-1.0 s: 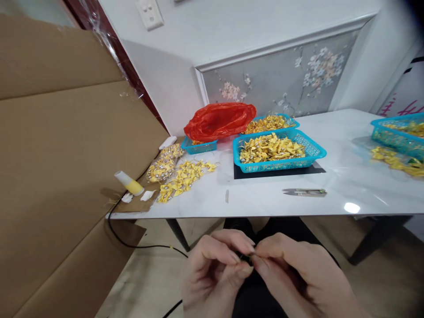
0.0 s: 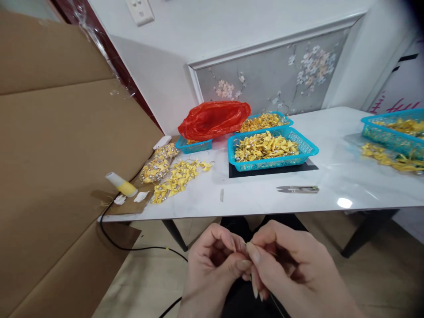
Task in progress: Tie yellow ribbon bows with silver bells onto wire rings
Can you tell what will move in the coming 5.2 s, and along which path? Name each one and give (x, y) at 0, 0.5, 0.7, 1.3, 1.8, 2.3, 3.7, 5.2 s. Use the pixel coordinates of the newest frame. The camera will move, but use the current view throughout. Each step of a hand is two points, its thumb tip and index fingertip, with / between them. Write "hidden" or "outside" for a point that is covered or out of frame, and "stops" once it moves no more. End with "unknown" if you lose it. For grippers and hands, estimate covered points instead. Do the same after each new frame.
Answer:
yellow thread: (249, 247) (250, 246) (250, 246) (246, 241) (248, 243) (246, 242) (248, 245) (244, 239)
right hand: (245, 254)/(252, 269) (244, 244)/(252, 263) (244, 243)/(252, 265) (244, 241)/(251, 263) (244, 243)/(254, 264) (243, 243)/(253, 264) (244, 247)/(255, 269) (247, 234)/(253, 261)

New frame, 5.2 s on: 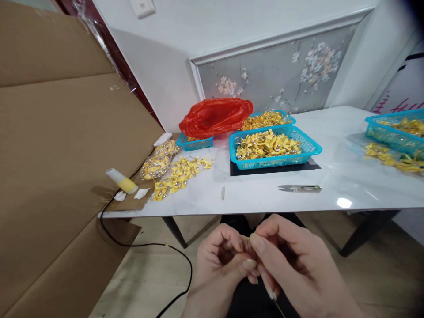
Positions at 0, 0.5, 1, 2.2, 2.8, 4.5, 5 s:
yellow thread: (246, 238) (245, 240) (255, 264) (241, 243) (236, 245) (206, 218) (206, 215)
left hand: (257, 256)/(240, 256) (255, 254)/(239, 255) (256, 255)/(240, 257) (231, 245)/(245, 248) (229, 240)/(237, 245) (181, 224)/(175, 226) (179, 222)/(173, 227)
right hand: (250, 232)/(256, 259) (247, 240)/(251, 268) (241, 243)/(248, 273) (238, 246)/(244, 260) (237, 250)/(242, 267) unknown

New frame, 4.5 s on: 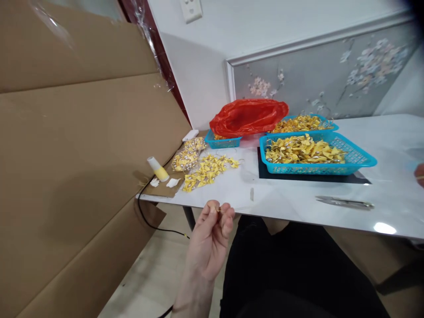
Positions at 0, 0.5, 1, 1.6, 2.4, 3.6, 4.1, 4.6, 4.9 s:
yellow thread: (242, 208) (244, 206) (301, 238) (280, 232) (288, 228) (297, 235) (284, 230) stops
left hand: (216, 210)/(215, 210) (215, 208)/(214, 211) (244, 208)/(245, 220) (267, 213)/(268, 224) (281, 239)/(273, 221) (212, 202)/(208, 199) (172, 181)/(168, 176) unknown

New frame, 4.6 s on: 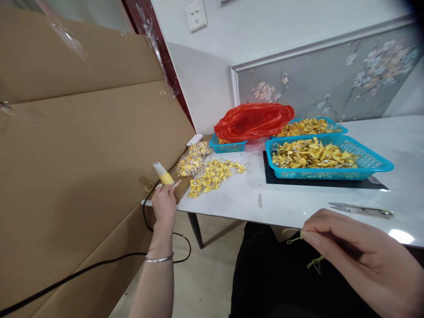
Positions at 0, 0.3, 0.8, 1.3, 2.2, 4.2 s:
yellow thread: (298, 238) (301, 240) (317, 248) (345, 245) (323, 243) outside
small white paper packet: (180, 184) (182, 184) (195, 181) stops
right hand: (302, 235)/(307, 247) (306, 234)/(310, 249) (319, 232)/(331, 258) (356, 236)/(367, 264) (352, 247)/(344, 267) unknown

